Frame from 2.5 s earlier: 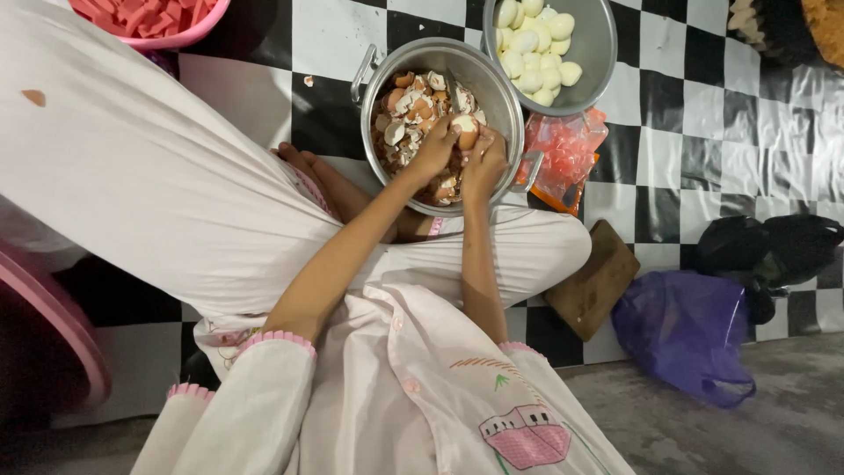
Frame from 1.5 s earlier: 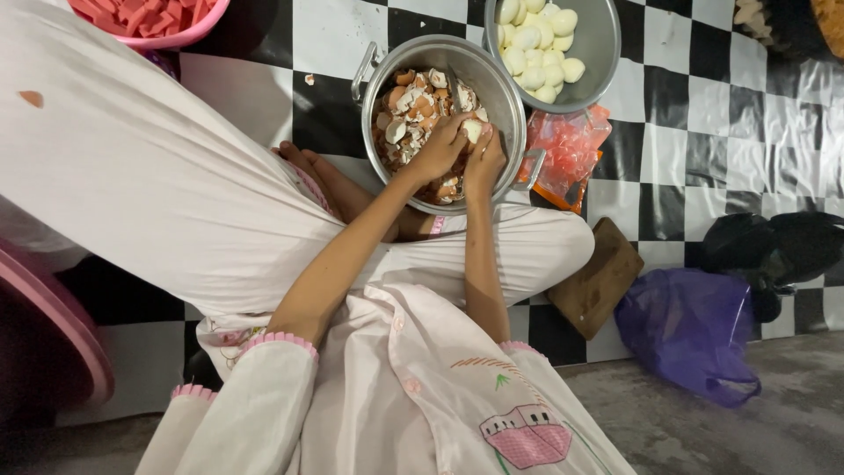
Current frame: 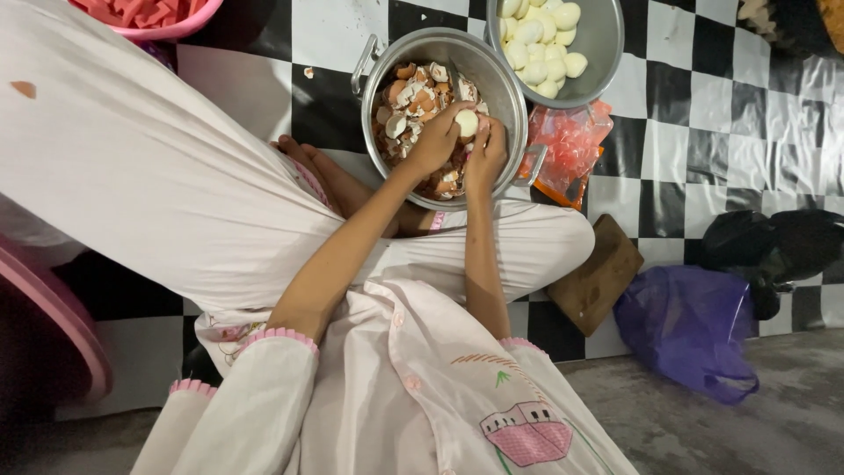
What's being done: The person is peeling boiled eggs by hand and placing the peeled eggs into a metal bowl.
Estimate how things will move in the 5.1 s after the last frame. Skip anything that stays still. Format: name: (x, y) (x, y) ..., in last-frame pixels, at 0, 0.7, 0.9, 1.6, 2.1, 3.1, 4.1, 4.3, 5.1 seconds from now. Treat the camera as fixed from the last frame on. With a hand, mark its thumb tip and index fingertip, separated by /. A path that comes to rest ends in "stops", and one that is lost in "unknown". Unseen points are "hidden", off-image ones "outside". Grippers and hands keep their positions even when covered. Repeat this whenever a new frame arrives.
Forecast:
boiled egg: (466, 124) (458, 120) (460, 123) (461, 124) (465, 129) (458, 131) (452, 128) (453, 130) (449, 124)
left hand: (454, 127)/(474, 106) (470, 118)/(469, 113) (463, 114)/(461, 115) (449, 105)/(453, 111) (462, 103)/(462, 115) (460, 107)/(455, 122) (449, 102)/(446, 121) (452, 104)/(449, 121) (445, 93)/(453, 109)
right hand: (487, 124)/(478, 117) (474, 123)/(470, 101) (470, 126)/(467, 100) (487, 126)/(476, 107) (460, 123)/(466, 104) (468, 128)/(463, 110) (459, 124)/(457, 109) (459, 124)/(457, 116) (478, 128)/(469, 118)

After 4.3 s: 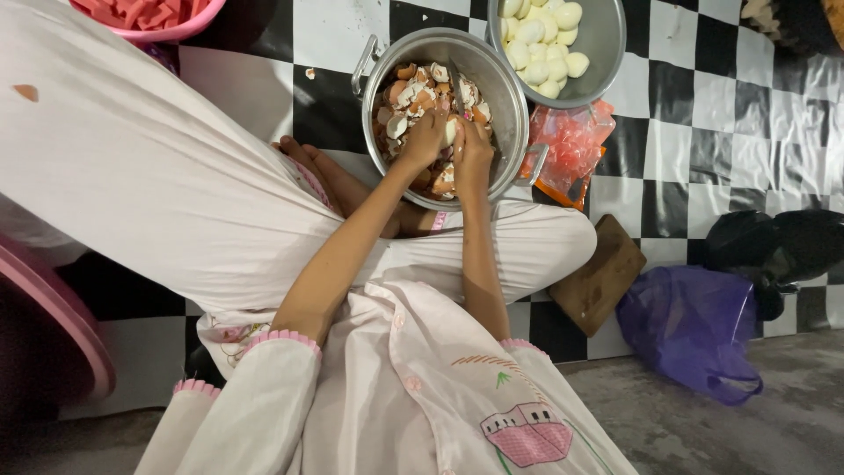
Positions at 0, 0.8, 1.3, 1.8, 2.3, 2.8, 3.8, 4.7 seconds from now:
left hand: (450, 105)/(448, 122) (443, 94)/(451, 110) (437, 84)/(449, 103) (444, 97)/(447, 111) (446, 99)/(449, 99) (448, 97)/(438, 112) (433, 85)/(458, 120) (442, 102)/(436, 113)
right hand: (458, 125)/(455, 117) (476, 128)/(467, 118) (443, 126)/(456, 102) (449, 129)/(449, 113) (460, 128)/(460, 119) (463, 123)/(461, 120) (448, 124)/(451, 105) (453, 128)/(450, 113)

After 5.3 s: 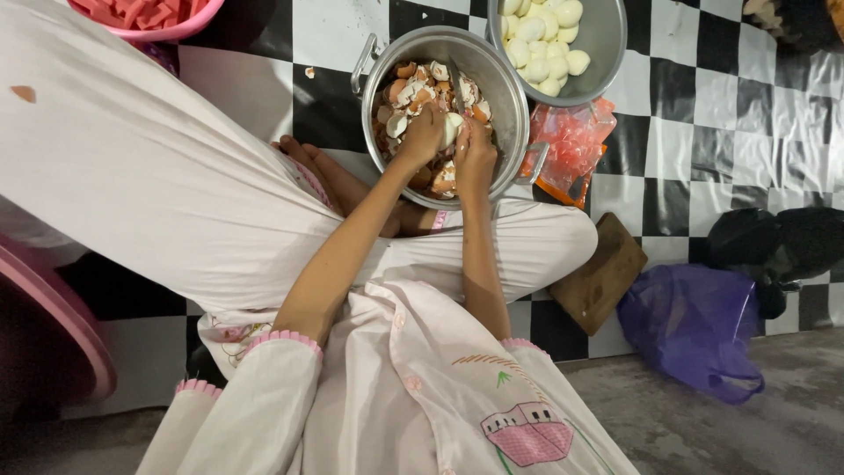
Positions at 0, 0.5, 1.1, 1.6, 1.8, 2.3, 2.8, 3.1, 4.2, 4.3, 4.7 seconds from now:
boiled egg: (451, 128) (448, 133) (450, 139) (454, 137) (457, 136) (452, 121) (444, 115) (453, 121) (474, 122) (475, 123) (484, 125)
left hand: (448, 106)/(445, 117) (447, 109)/(440, 114) (454, 110)/(450, 119) (463, 123)/(463, 127) (468, 123)/(466, 126) (454, 94)/(465, 104) (413, 72)/(453, 77) (445, 105)/(450, 86) (462, 104)/(475, 98) (462, 105)/(474, 100) (467, 112)/(477, 104)
right hand: (465, 126)/(463, 118) (456, 126)/(455, 116) (466, 128)/(466, 127) (475, 129)/(473, 115) (481, 127)/(475, 111) (475, 128)/(500, 116) (477, 140)/(472, 124) (471, 125)/(466, 114) (472, 128)/(489, 117) (478, 126)/(483, 119) (509, 126)/(484, 127)

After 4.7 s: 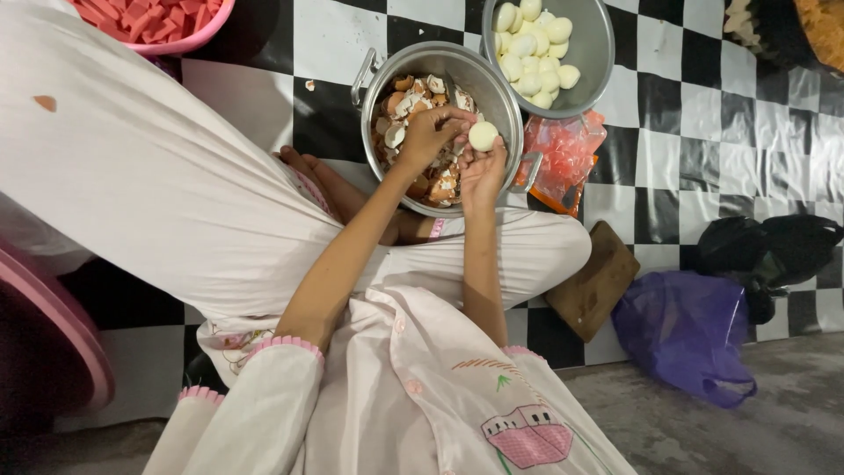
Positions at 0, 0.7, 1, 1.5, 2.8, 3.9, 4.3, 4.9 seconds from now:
knife with pink handle: (451, 95) (451, 95) (451, 95) (461, 126) (481, 134) (530, 106) (489, 139) (502, 132)
left hand: (466, 124)/(476, 115) (443, 123)/(449, 118) (442, 141)/(443, 142) (437, 170)/(438, 169) (432, 98)/(435, 98) (412, 100)/(431, 110) (411, 108)/(428, 116) (415, 110)/(429, 122)
right hand: (506, 136)/(483, 137) (549, 95)/(543, 78) (471, 140)/(467, 140) (471, 144)/(476, 132) (473, 142)/(488, 118) (494, 140)/(522, 117) (477, 148)/(489, 137) (474, 164)/(498, 139)

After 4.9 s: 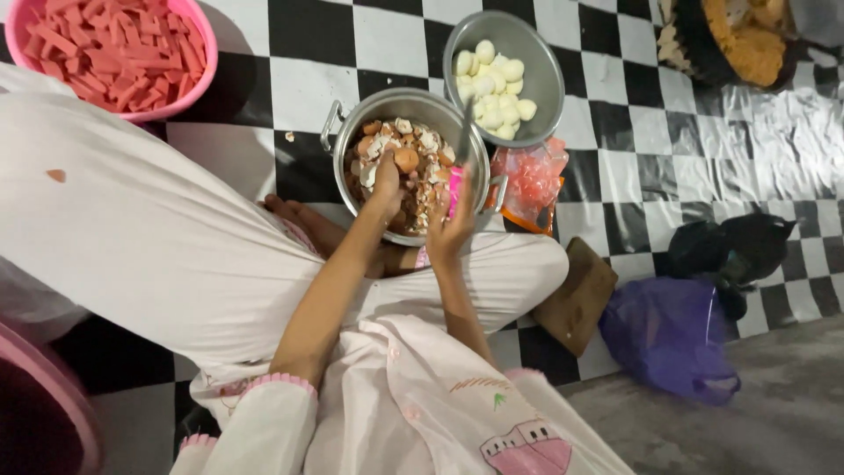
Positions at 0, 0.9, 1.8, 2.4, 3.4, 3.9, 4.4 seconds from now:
boiled egg: (406, 160) (430, 167) (433, 177) (432, 177) (435, 179) (428, 187) (425, 188)
knife with pink handle: (462, 156) (425, 153) stops
left hand: (387, 145)/(401, 154) (428, 162)/(426, 151) (421, 166)/(422, 162) (424, 166)/(415, 161) (428, 164)/(421, 166) (424, 174)/(418, 170) (428, 166)/(423, 174)
right hand: (444, 188)/(464, 163) (434, 179)/(442, 157) (432, 182)/(446, 165) (426, 191)/(440, 180) (436, 182)/(444, 177) (435, 191)/(434, 183) (433, 186)/(431, 183)

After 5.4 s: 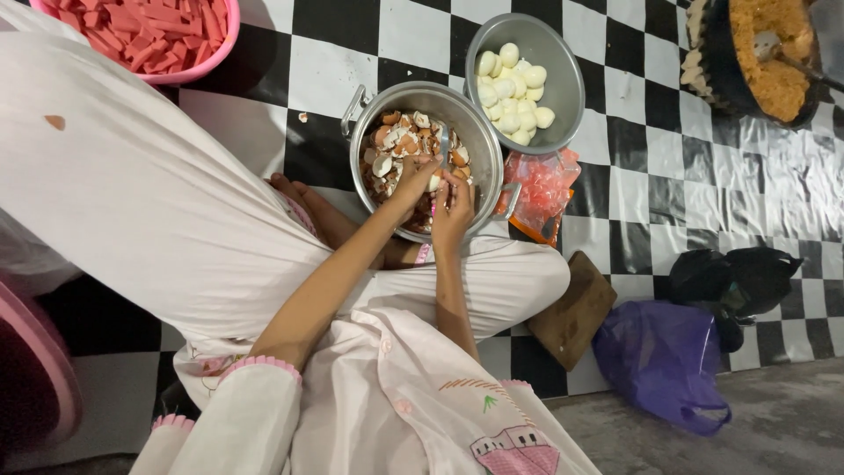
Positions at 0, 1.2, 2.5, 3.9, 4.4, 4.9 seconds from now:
boiled egg: (434, 182) (441, 180) (445, 177) (439, 182) (397, 211) (408, 224)
left hand: (437, 155)/(426, 159) (446, 164)/(446, 163) (444, 158)/(444, 153) (415, 161)/(410, 160) (386, 195)/(378, 195) (392, 203)/(399, 202)
right hand: (444, 185)/(444, 171) (446, 180)/(449, 171) (453, 178)/(454, 158) (449, 173)/(437, 170) (392, 201)/(392, 193) (434, 212)/(429, 207)

